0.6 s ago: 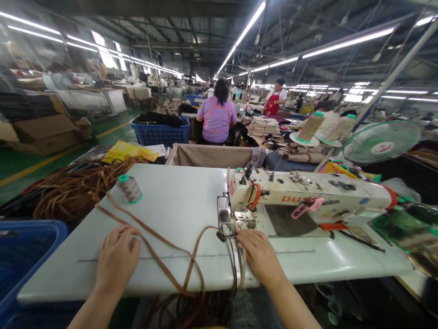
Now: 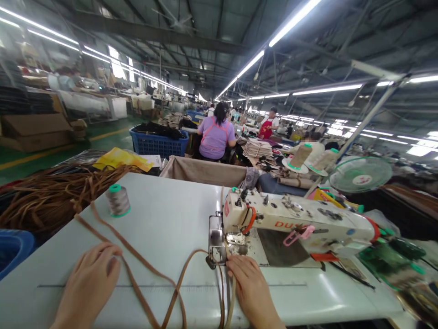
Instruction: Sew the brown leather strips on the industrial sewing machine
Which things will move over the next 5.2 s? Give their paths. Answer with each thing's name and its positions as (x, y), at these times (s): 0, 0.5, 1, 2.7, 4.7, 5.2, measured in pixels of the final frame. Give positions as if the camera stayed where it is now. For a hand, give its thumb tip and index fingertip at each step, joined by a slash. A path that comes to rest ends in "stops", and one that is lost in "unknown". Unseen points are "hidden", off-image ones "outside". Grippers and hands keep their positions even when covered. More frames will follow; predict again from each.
long brown leather strip: (144, 262) (144, 262) (142, 264) hidden outside outside
beige leather strip: (233, 292) (234, 287) (233, 286) stops

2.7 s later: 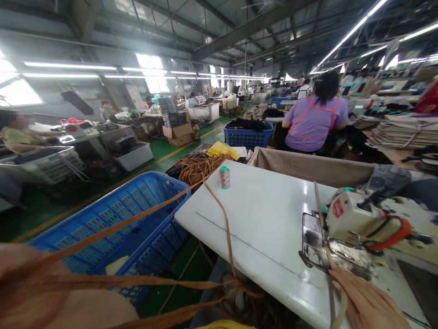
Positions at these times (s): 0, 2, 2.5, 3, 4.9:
long brown leather strip: hidden (185, 254) (196, 263) hidden (193, 215)
right hand: (343, 294)/(329, 271) (337, 290)/(330, 269) (337, 287)/(329, 270) (339, 295)/(330, 269) (338, 287)/(329, 272)

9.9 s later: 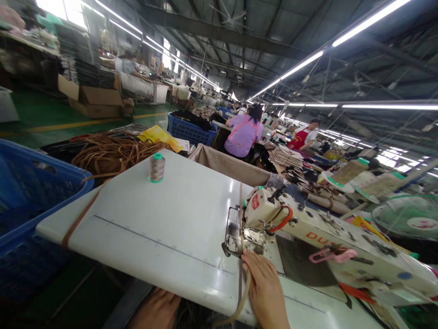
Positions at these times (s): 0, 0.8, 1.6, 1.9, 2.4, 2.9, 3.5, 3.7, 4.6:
left hand: (163, 314)/(186, 294) (165, 312)/(184, 295) (164, 312)/(181, 297) (164, 311)/(180, 298) (162, 311)/(178, 298) (162, 312)/(177, 299) (163, 311)/(179, 297) (163, 311)/(180, 297) (165, 312)/(180, 301)

